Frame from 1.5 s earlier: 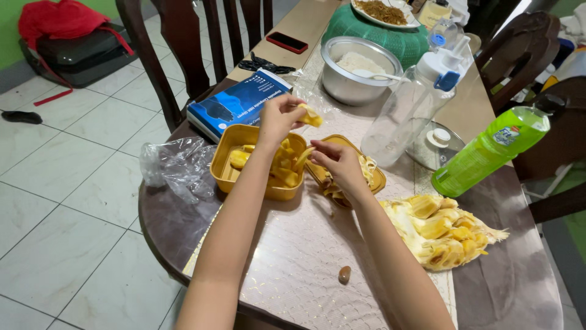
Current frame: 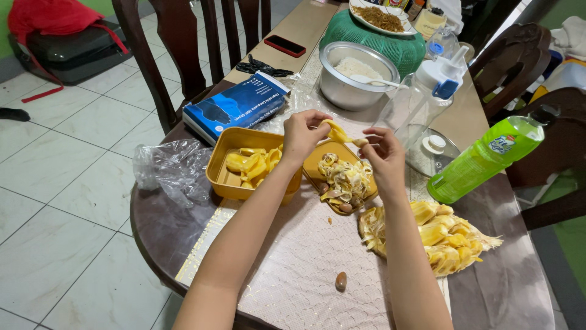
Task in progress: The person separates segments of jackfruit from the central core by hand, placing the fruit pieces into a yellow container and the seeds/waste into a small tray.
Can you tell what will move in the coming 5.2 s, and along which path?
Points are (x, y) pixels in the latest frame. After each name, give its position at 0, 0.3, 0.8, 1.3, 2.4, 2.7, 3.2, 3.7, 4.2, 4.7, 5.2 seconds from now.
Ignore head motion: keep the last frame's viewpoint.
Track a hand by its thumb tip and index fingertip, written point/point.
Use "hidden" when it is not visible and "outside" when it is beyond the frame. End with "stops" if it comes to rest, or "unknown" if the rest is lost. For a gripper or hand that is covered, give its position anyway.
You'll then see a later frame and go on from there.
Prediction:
yellow jackfruit segment: (338, 133) (339, 139) (334, 144) (332, 139) (339, 142) (327, 133) (329, 137) (333, 141) stops
left hand: (328, 124)/(330, 119) (335, 138)/(338, 129) (335, 148)/(336, 125) (320, 129)/(318, 113) (331, 134)/(323, 114) (318, 125)/(308, 102) (325, 136)/(313, 110) (332, 145)/(325, 116) (332, 145)/(323, 121) (332, 149)/(325, 124) (334, 148)/(332, 134)
right hand: (365, 144)/(366, 134) (349, 153)/(342, 136) (338, 164)/(336, 149) (348, 154)/(350, 146) (350, 150)/(352, 144) (363, 146)/(362, 144) (347, 157)/(344, 146) (342, 156)/(339, 144) (335, 164)/(337, 150) stops

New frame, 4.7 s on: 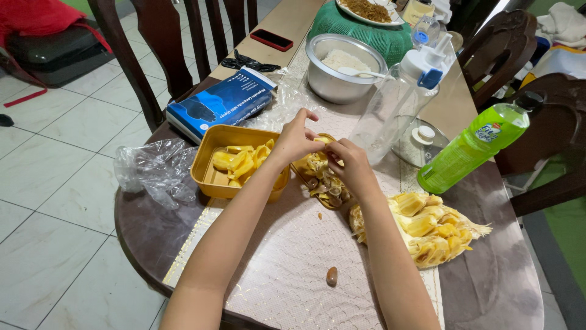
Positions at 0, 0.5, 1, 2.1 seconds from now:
left hand: (322, 146)/(314, 120) (323, 144)/(321, 130) (324, 132)/(326, 127) (313, 128)/(317, 123)
right hand: (326, 159)/(325, 150) (325, 160)/(327, 148) (333, 152)/(336, 140) (370, 135)/(374, 131)

